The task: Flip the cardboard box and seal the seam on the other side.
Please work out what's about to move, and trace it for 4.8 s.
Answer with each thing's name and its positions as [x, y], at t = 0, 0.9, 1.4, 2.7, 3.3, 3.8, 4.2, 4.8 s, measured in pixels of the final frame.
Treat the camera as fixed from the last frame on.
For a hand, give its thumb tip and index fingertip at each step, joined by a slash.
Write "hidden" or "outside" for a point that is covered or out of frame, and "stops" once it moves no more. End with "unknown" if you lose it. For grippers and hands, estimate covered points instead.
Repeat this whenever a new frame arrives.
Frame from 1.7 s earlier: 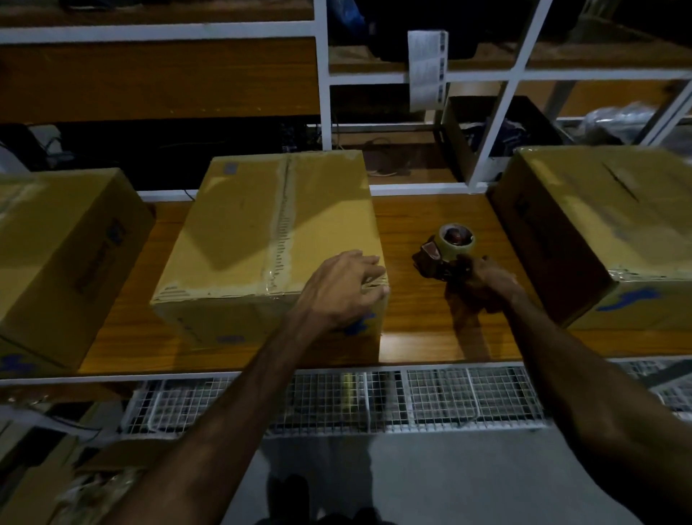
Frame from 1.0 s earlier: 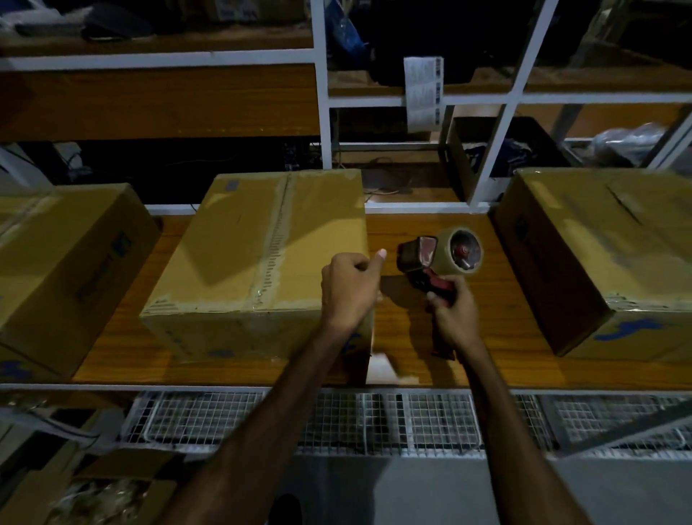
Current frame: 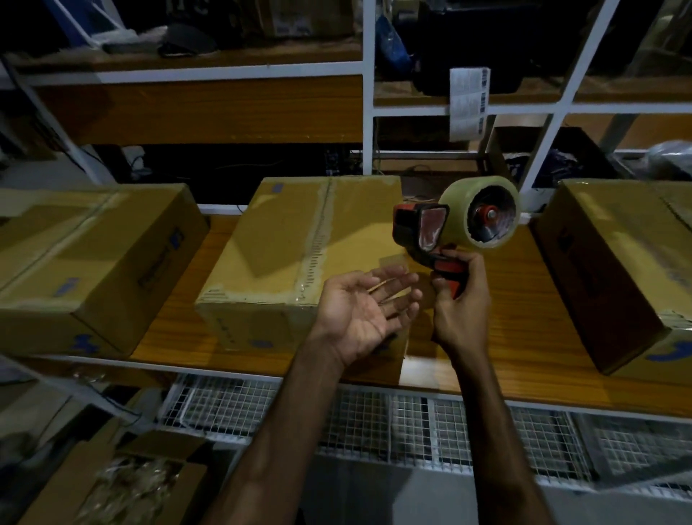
red and black tape dispenser: [451, 229] [254, 223] [241, 238] [269, 264] [269, 266] [266, 265] [256, 265] [383, 264]
left hand: [383, 281]/[407, 277] [182, 286]/[185, 279] [177, 291]/[176, 300] [214, 346]/[211, 338] [198, 318]/[199, 308] [197, 319]/[184, 291] [212, 311]/[216, 293] [210, 310]/[215, 294]
right hand: [437, 281]/[444, 254] [274, 266]/[268, 244] [259, 274]/[253, 253] [278, 299]/[276, 281] [279, 298]/[278, 284] [279, 301]/[278, 286] [275, 299]/[271, 279] [399, 300]/[397, 281]

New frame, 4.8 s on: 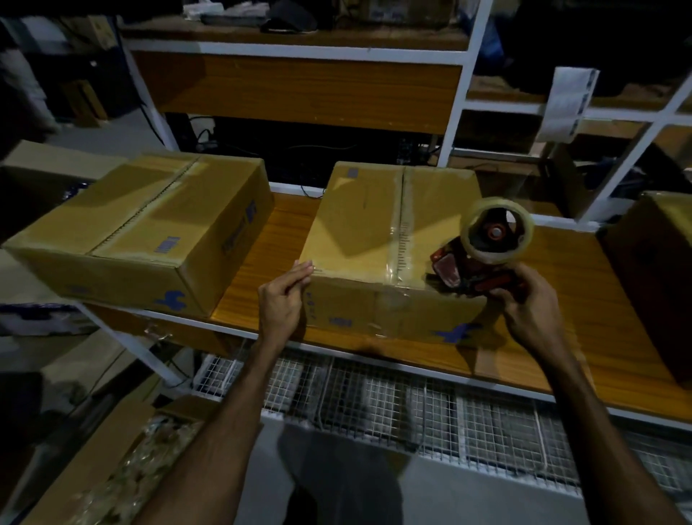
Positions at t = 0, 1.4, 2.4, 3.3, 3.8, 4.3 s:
red and black tape dispenser: [480, 253] [567, 261] [593, 277] [565, 303] [554, 301] [546, 299]
left hand: [303, 281]/[309, 266] [307, 299]/[317, 270] [456, 310]/[473, 278] [448, 303]/[463, 276] [465, 297]/[462, 274] [463, 296]/[468, 270]
right hand: [494, 290]/[494, 271] [567, 298]/[568, 279] [582, 314]/[586, 295] [581, 334]/[570, 305] [555, 328]/[559, 301] [533, 316]/[542, 302]

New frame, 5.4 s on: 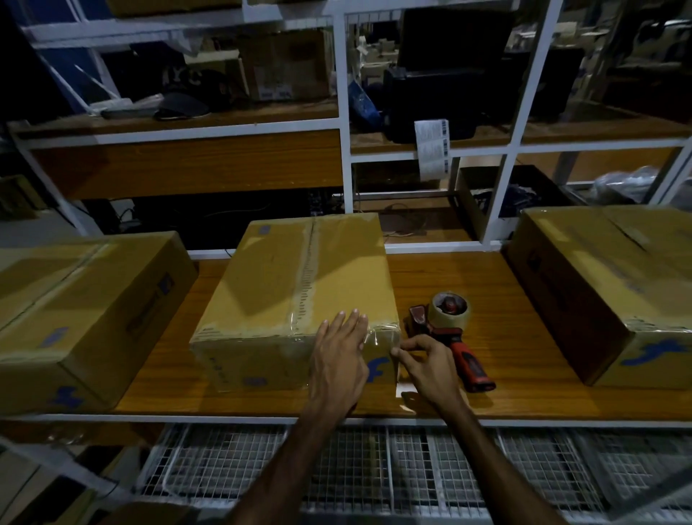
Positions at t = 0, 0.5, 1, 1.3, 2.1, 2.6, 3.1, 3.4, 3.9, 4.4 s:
left hand: [358, 336]/[362, 306] [359, 340]/[362, 309] [359, 341]/[361, 312] [357, 342]/[360, 311] [346, 346]/[356, 317] [329, 348]/[346, 322] [158, 384]/[167, 343] [193, 360]/[190, 329] [199, 354]/[200, 330] [201, 353]/[193, 351]
right hand: [394, 348]/[400, 350] [393, 349]/[402, 358] [390, 351]/[405, 352] [392, 350]/[403, 347] [396, 345]/[390, 340] [397, 361]/[392, 356] [293, 346]/[287, 351] [221, 323]/[218, 324] [208, 342]/[211, 335] [210, 343]/[215, 335]

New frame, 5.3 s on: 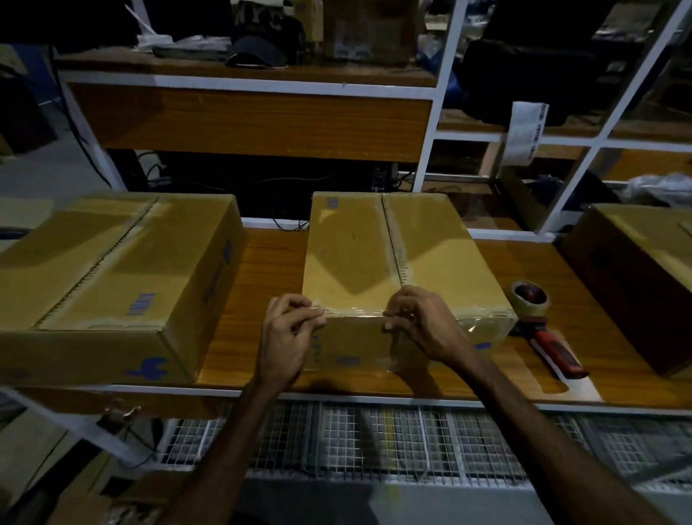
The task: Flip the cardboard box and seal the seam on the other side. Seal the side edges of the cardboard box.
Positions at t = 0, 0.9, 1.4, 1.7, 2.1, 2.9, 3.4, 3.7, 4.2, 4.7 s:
cardboard box with taped seam: [398, 280] [398, 280] [398, 280] [398, 280] [394, 278] [384, 298] [363, 315] [368, 318] [358, 310] [335, 319]
left hand: [320, 319]/[321, 310] [318, 319]/[323, 308] [317, 322]/[323, 309] [344, 325]/[335, 307] [366, 304]/[353, 295] [411, 348]/[403, 328] [310, 343]/[301, 330] [386, 390]/[339, 358] [274, 318]/[259, 303] [408, 415]/[378, 369]
right hand: [383, 323]/[387, 319] [498, 326]/[498, 310] [497, 328]/[500, 311] [507, 329]/[503, 308] [501, 332]/[497, 312] [450, 265]/[452, 256] [443, 249]/[448, 247] [463, 272]/[471, 268] [455, 328]/[473, 330] [402, 384]/[402, 404]

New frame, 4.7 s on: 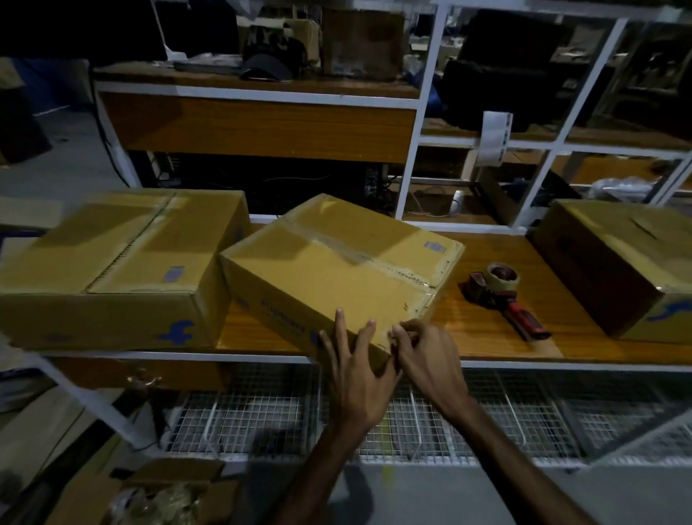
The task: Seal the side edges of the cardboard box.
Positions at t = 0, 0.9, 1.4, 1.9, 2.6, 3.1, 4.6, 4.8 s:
cardboard box with taped seam: [341, 276] [388, 268] stops
red and black tape dispenser: [501, 296] [501, 296] [501, 296] [495, 286] [491, 278] [490, 234] [363, 232] [351, 240]
left hand: [400, 351]/[376, 319] [310, 314]/[325, 289] [383, 308]/[376, 285] [417, 306]/[409, 282] [448, 279]/[436, 274] [484, 227]/[495, 265] [292, 260]/[300, 273] [277, 275]/[283, 282]
right hand: [395, 324]/[395, 342] [458, 268]/[460, 267] [477, 278]/[467, 270] [514, 285]/[510, 282] [503, 295]/[506, 280] [509, 269]/[515, 247] [365, 268]/[363, 249] [368, 273]/[361, 259]

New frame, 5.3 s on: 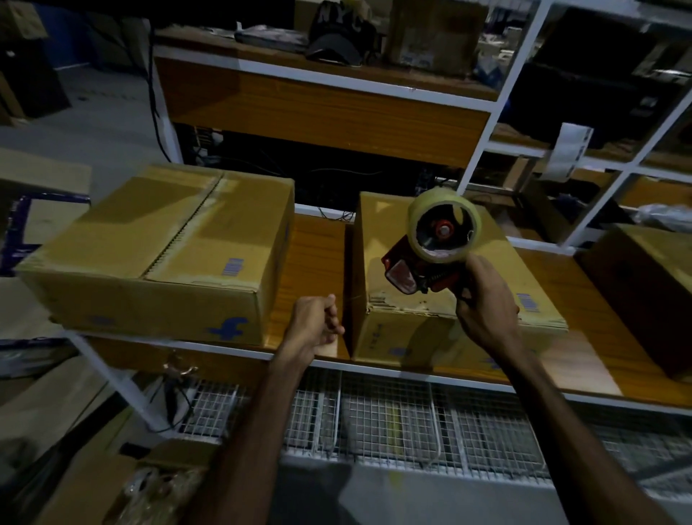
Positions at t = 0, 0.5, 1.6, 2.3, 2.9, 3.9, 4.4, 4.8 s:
red and black tape dispenser: [430, 249] [431, 268] [430, 271] [428, 273] [502, 277] [572, 289] [573, 290] [622, 302]
left hand: [330, 297]/[337, 310] [348, 315]/[353, 331] [376, 337]/[361, 311] [370, 319]/[373, 306] [370, 320]/[373, 303] [516, 335]/[502, 309] [484, 339]/[494, 312] [487, 335]/[493, 313]
right hand: [459, 286]/[453, 268] [449, 302]/[446, 282] [443, 304]/[443, 286] [444, 306]/[446, 286] [518, 309]/[517, 285] [580, 322]/[580, 303] [585, 323]/[582, 300] [633, 335]/[633, 315]

